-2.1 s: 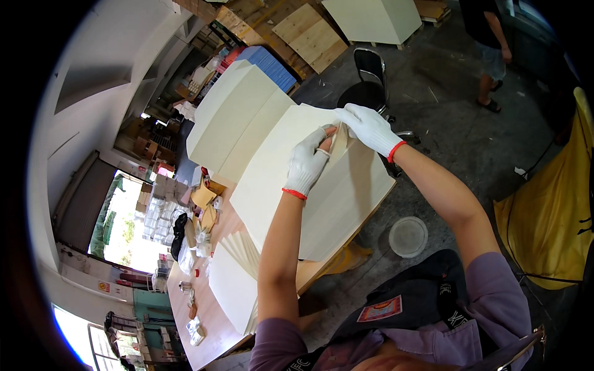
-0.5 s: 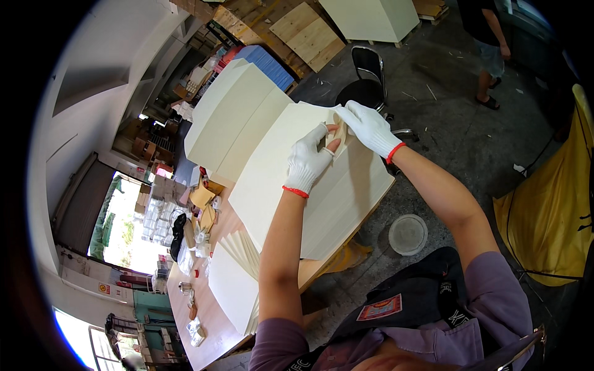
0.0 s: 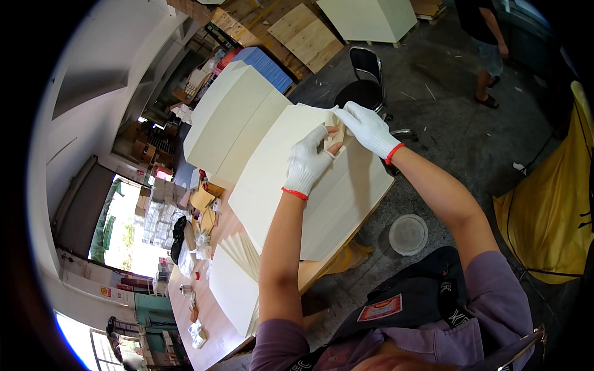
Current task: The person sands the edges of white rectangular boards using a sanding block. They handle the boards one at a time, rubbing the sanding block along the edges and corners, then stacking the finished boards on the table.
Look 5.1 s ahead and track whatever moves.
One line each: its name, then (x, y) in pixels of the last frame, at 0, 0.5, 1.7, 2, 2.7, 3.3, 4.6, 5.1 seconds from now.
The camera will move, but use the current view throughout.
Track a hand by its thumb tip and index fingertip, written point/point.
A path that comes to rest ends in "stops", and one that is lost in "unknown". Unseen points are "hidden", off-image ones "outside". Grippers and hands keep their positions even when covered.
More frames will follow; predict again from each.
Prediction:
right hand: (337, 110)/(348, 120) (336, 109)/(348, 121) (346, 117)/(363, 122) (340, 126)/(350, 121) (338, 113)/(349, 123) (338, 112)/(348, 121) (343, 107)/(351, 122) (346, 131)/(358, 125)

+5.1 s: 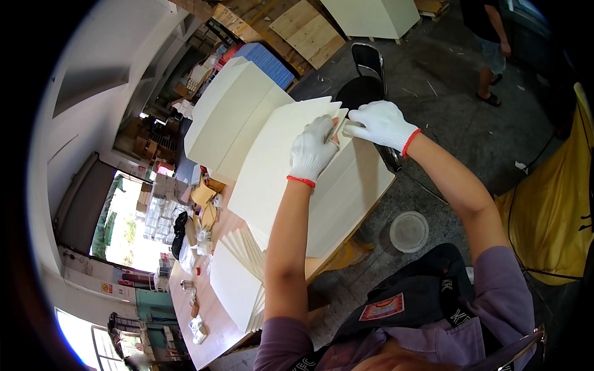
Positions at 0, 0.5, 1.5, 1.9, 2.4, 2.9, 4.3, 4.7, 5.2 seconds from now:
bunch of white sheets: (275, 164) (277, 162) (277, 162) (277, 161) (277, 162) (278, 165) (271, 232) (195, 280) (229, 286)
left hand: (334, 136)/(334, 121) (338, 140)/(333, 126) (334, 135)/(334, 123) (339, 139)/(338, 126) (342, 144)/(340, 128) (338, 145)/(345, 125) (283, 287)/(277, 276) (231, 313)/(223, 310) (247, 305)/(247, 302)
right hand: (347, 128)/(360, 122) (343, 110)/(350, 119) (343, 112)/(353, 120) (344, 111)/(354, 119) (345, 112)/(354, 119) (346, 106)/(358, 110) (335, 155)/(329, 149) (236, 286)/(246, 278) (251, 279)/(259, 276)

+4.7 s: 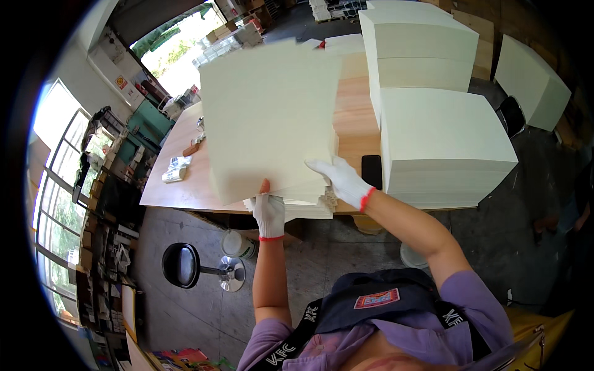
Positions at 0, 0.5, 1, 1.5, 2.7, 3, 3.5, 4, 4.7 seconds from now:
bunch of white sheets: (267, 121) (278, 156) (284, 154) stops
left hand: (265, 183)/(257, 174) (273, 187)/(272, 184) (288, 229)/(296, 226) (487, 147)/(497, 140) (494, 143)/(498, 134) (492, 146)/(498, 137) (495, 143)/(500, 135) (496, 144)/(498, 138) (494, 153)/(501, 144)
right hand: (311, 163)/(314, 163) (307, 168)/(310, 171) (388, 233)/(382, 237) (525, 155)/(520, 160) (518, 136)/(509, 145) (516, 137)/(509, 144) (515, 138)/(508, 145) (515, 137)/(507, 147) (517, 142)/(513, 151)

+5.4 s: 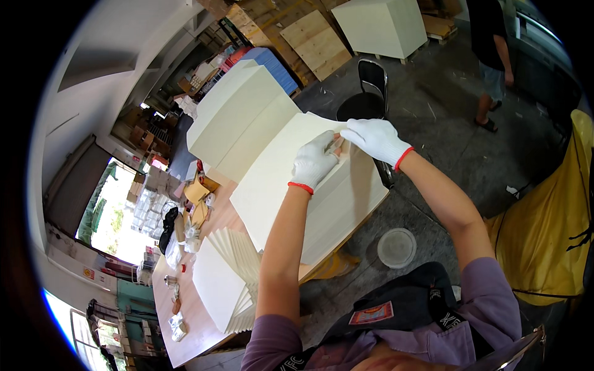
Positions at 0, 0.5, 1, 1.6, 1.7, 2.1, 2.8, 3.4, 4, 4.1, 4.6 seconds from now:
right hand: (344, 135)/(353, 133) (347, 124)/(355, 135) (348, 124)/(356, 134) (348, 125)/(356, 134) (347, 125)/(356, 134) (347, 124)/(357, 136) (351, 146)/(364, 143) (347, 126)/(353, 136) stops

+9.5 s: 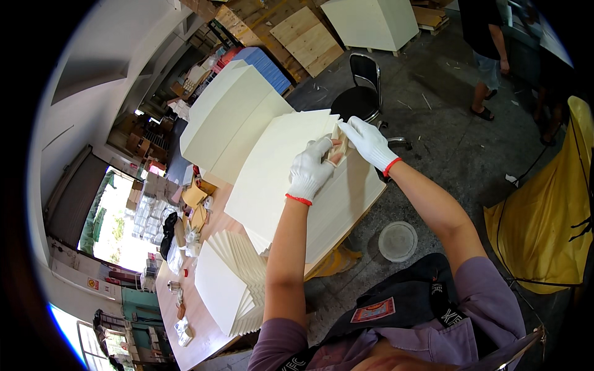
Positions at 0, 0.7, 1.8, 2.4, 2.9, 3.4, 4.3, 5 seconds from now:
bunch of white sheets: (274, 171) (272, 173) (269, 245) (200, 298) (204, 293) (217, 279) stops
left hand: (334, 154)/(336, 142) (330, 156)/(335, 138) (281, 288)/(279, 276) (228, 311)/(227, 308) (229, 311)/(230, 306) (285, 310)/(288, 298) (322, 156)/(323, 150) (324, 154)/(329, 144)
right hand: (341, 123)/(351, 135) (350, 113)/(348, 116) (343, 173)/(336, 170) (230, 291)/(239, 293) (235, 284)/(240, 284) (359, 240)/(360, 246) (343, 147)/(359, 141) (330, 122)/(344, 135)

